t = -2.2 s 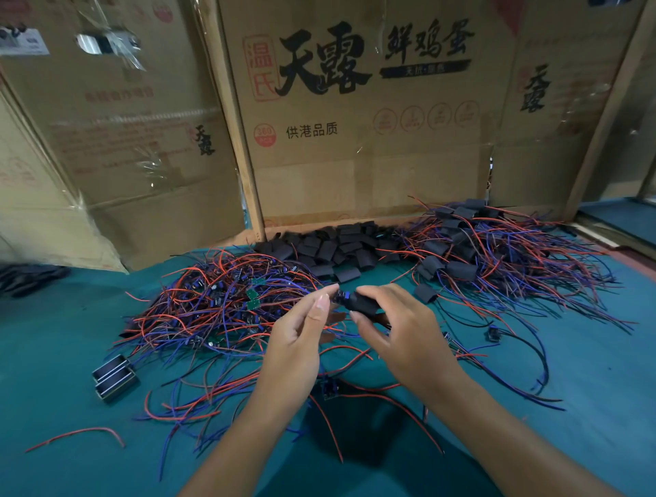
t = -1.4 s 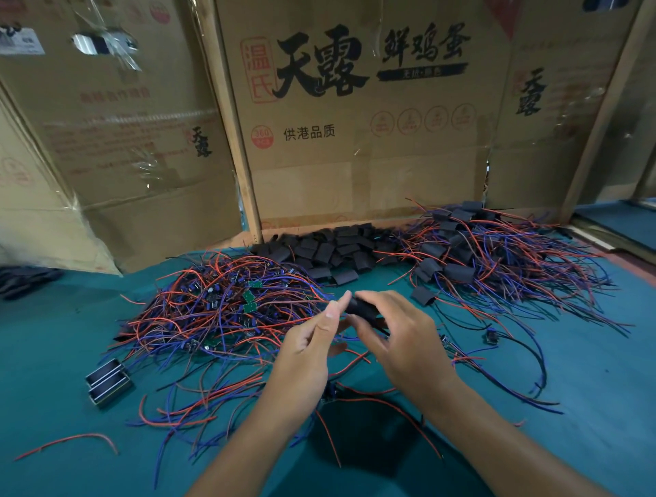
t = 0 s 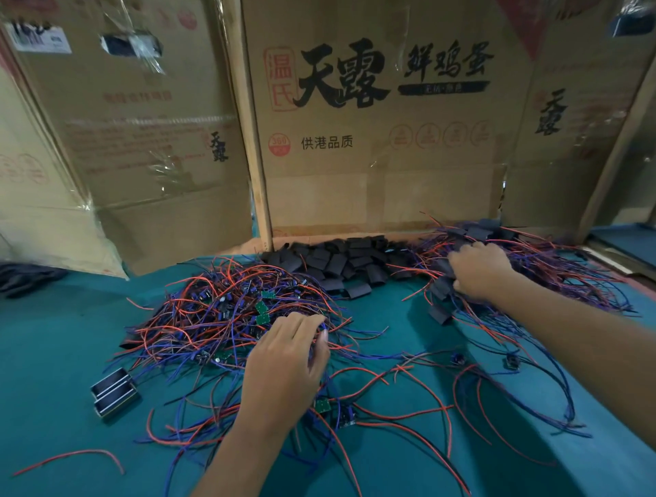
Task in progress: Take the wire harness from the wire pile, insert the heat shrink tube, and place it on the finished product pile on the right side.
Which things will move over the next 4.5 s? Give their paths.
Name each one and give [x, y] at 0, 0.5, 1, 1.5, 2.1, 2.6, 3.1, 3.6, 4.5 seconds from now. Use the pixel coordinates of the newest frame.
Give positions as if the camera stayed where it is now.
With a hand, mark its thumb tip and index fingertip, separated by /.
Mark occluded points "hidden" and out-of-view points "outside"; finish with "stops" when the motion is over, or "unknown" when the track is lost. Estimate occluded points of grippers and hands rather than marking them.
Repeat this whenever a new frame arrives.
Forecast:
black heat shrink tube: [358, 290] [345, 287] [358, 349] [389, 347] [401, 347] [400, 344] [381, 360] [377, 346] [359, 375]
wire harness with small circuit board: hidden hidden hidden hidden [267, 279] [256, 255] [242, 293] [247, 292] [264, 300]
left hand: [322, 331]/[320, 323] [319, 333]/[319, 330] [372, 368]/[355, 325] [378, 375]/[359, 315] [267, 291]/[273, 282] [250, 241]/[262, 241] [252, 297]/[249, 285] [261, 292]/[252, 283] [273, 293]/[281, 294]
right hand: [460, 277]/[459, 263] [364, 284]/[354, 277] [349, 356]/[376, 360] [380, 336]/[374, 329] [381, 331]/[372, 333] [387, 327]/[376, 328] [362, 368]/[365, 350] [362, 350]/[364, 323] [344, 388]/[341, 370]

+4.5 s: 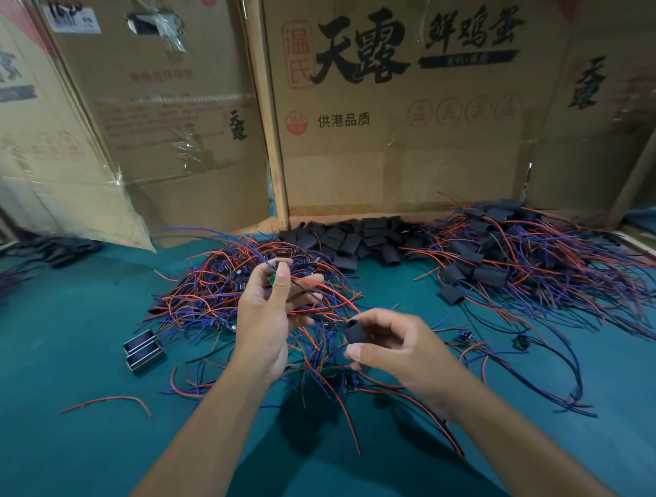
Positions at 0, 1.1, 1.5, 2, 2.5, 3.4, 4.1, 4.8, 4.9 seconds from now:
black heat shrink tube: [356, 334] [346, 347] [340, 348] [381, 309] [383, 305] [378, 310] [456, 231] hidden hidden
wire harness with small circuit board: [275, 270] [246, 267] [249, 267] [336, 291] [360, 298] [366, 305] [452, 229] hidden hidden
left hand: [283, 264]/[291, 265] [249, 256]/[259, 254] [251, 256]/[259, 253] [337, 287]/[349, 284] [357, 302]/[354, 295] [355, 299]/[363, 305] [335, 301]/[337, 300] [266, 288]/[263, 298] [263, 291]/[260, 302]
right hand: [347, 353]/[346, 337] [347, 361]/[334, 334] [341, 365]/[331, 335] [370, 322]/[371, 302] [376, 319]/[374, 288] [375, 314]/[367, 290] [452, 232]/[451, 216] [379, 247]/[381, 247] [353, 262]/[355, 254]

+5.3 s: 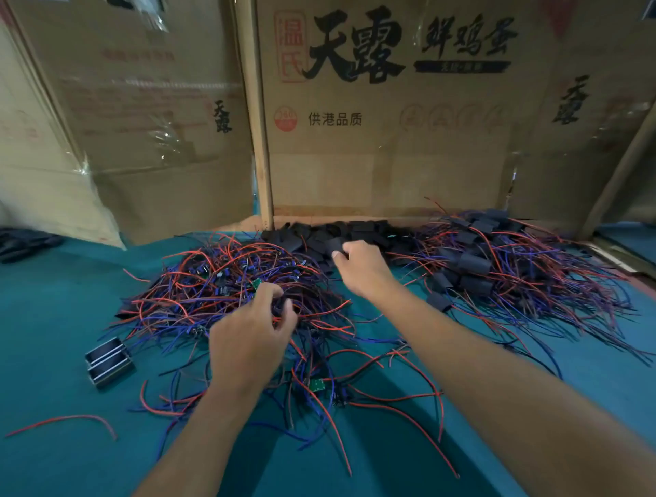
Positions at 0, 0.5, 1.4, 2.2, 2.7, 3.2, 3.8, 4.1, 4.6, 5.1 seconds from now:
black heat shrink tube: [336, 247] [358, 326] [392, 308] [399, 304] [393, 310] [389, 333] [347, 356] [345, 354] [368, 329] [367, 334]
wire harness with small circuit board: hidden hidden [263, 283] [236, 241] [259, 277] [251, 281] [252, 276] [254, 277] stops
left hand: [289, 302]/[279, 300] [360, 354]/[353, 293] [262, 292]/[260, 281] [228, 241]/[241, 237] [251, 271]/[265, 260] [250, 278]/[256, 265] [246, 273]/[254, 257] [247, 273]/[253, 257] [251, 273]/[259, 256] [253, 275]/[261, 257]
right hand: [336, 250]/[344, 268] [364, 324]/[345, 338] [398, 303]/[373, 304] [403, 298]/[379, 300] [380, 319]/[386, 306] [372, 347]/[379, 327] [350, 361]/[334, 351] [350, 357]/[329, 346] [373, 325]/[345, 319] [372, 337]/[349, 324]

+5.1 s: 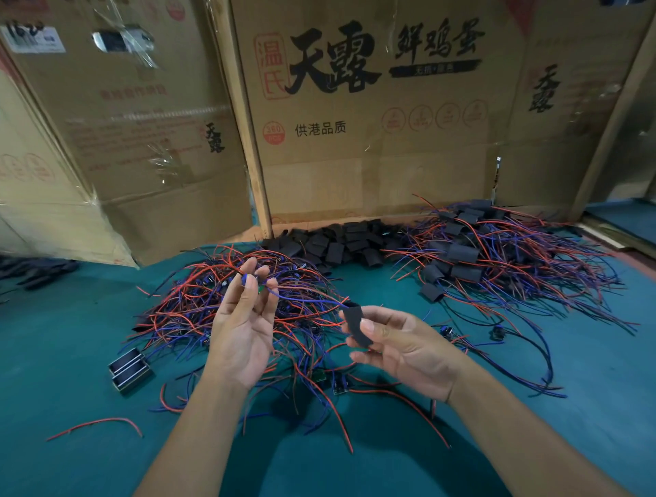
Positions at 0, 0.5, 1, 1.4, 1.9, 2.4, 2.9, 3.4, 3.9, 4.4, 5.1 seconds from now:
black heat shrink tube: [358, 325] [362, 326] [363, 316] [364, 313] [363, 318] [361, 320] [353, 330] [440, 227] hidden hidden hidden
wire harness with small circuit board: [256, 282] [283, 286] [338, 308] [343, 309] [347, 315] [346, 318] [344, 328] [434, 225] hidden hidden hidden
black heat shrink tube: hidden hidden hidden hidden hidden hidden hidden hidden hidden [334, 248] [349, 322]
left hand: [251, 281]/[257, 263] [283, 288]/[291, 267] [346, 312]/[337, 304] [335, 307]/[343, 302] [344, 315]/[342, 318] [340, 324]/[335, 314] [345, 329]/[341, 322] [345, 313]/[357, 317] [319, 319]/[317, 324] [324, 324]/[319, 332] [365, 338]/[347, 322]
right hand: [361, 327]/[341, 318] [353, 339]/[353, 323] [350, 331]/[357, 305] [354, 326]/[359, 302] [351, 331]/[352, 303] [351, 331]/[349, 305] [358, 338]/[343, 318] [438, 230]/[441, 221] [391, 227]/[395, 225] [322, 254]/[339, 234] [349, 325]/[345, 312]

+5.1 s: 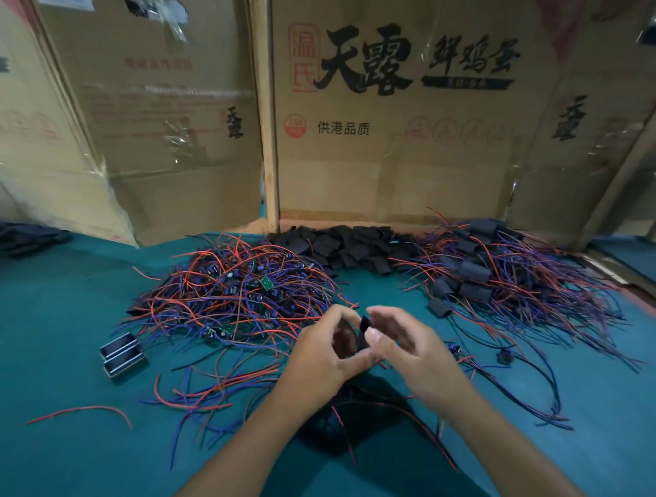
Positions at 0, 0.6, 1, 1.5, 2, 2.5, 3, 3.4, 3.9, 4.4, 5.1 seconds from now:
black heat shrink tube: [364, 331] [401, 340] [415, 333] [416, 318] [403, 324] [390, 331] [391, 330] [388, 326] [389, 327] [383, 333] [389, 322]
wire harness with small circuit board: hidden hidden [285, 255] [299, 250] [268, 259] [273, 251] [274, 252] [283, 258] [280, 261] [340, 282] [371, 312]
left hand: [380, 349]/[362, 330] [260, 282]/[280, 267] [295, 264]/[292, 254] [296, 253]/[306, 251] [266, 257]/[277, 254] [273, 256]/[281, 261] [275, 258]/[280, 264] [282, 262]/[287, 266] [277, 264]/[280, 276] [338, 289]/[350, 285] [371, 306]/[383, 306]
right hand: [365, 335]/[361, 321] [399, 315]/[377, 321] [416, 310]/[392, 309] [399, 308]/[393, 301] [382, 329]/[388, 310] [371, 335]/[387, 330] [368, 334]/[389, 327] [369, 333]/[380, 311] [371, 332]/[381, 315] [362, 340]/[370, 310] [373, 329]/[376, 306]

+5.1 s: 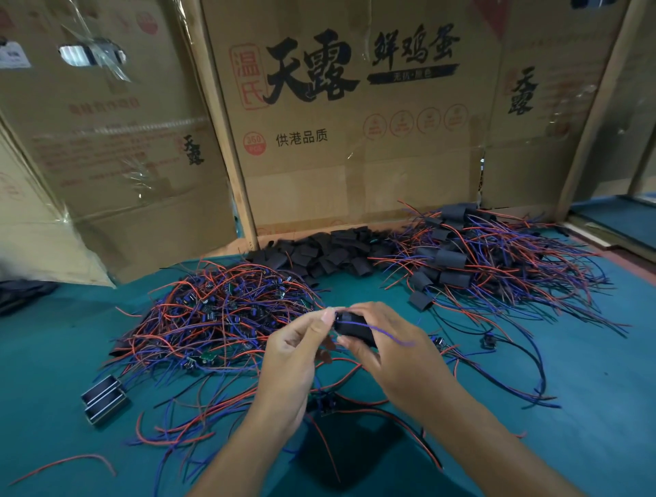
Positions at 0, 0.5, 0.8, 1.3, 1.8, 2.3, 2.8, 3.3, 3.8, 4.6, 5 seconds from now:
black heat shrink tube: [355, 327] [359, 328] [358, 332] [360, 325] [363, 326] [358, 337] [360, 334] [387, 293] [416, 269] [433, 218] hidden
wire harness with small circuit board: [333, 320] [331, 325] [331, 324] [340, 323] [347, 323] [345, 332] [347, 332] [372, 295] [401, 269] [425, 220] hidden
left hand: [330, 314]/[347, 311] [332, 338]/[332, 326] [331, 331]/[334, 319] [330, 326]/[345, 317] [333, 330]/[343, 324] [336, 338]/[344, 338] [349, 334]/[349, 314] [337, 335]/[334, 312] [338, 345]/[344, 325] [335, 336]/[340, 348] [342, 343]/[345, 352]
right hand: [338, 336]/[341, 312] [342, 341]/[346, 315] [340, 340]/[342, 317] [344, 333]/[347, 315] [346, 328]/[349, 316] [339, 341]/[355, 330] [340, 335]/[350, 322] [376, 300]/[376, 286] [409, 277]/[402, 262] [433, 223]/[430, 211] [429, 223]/[437, 220]

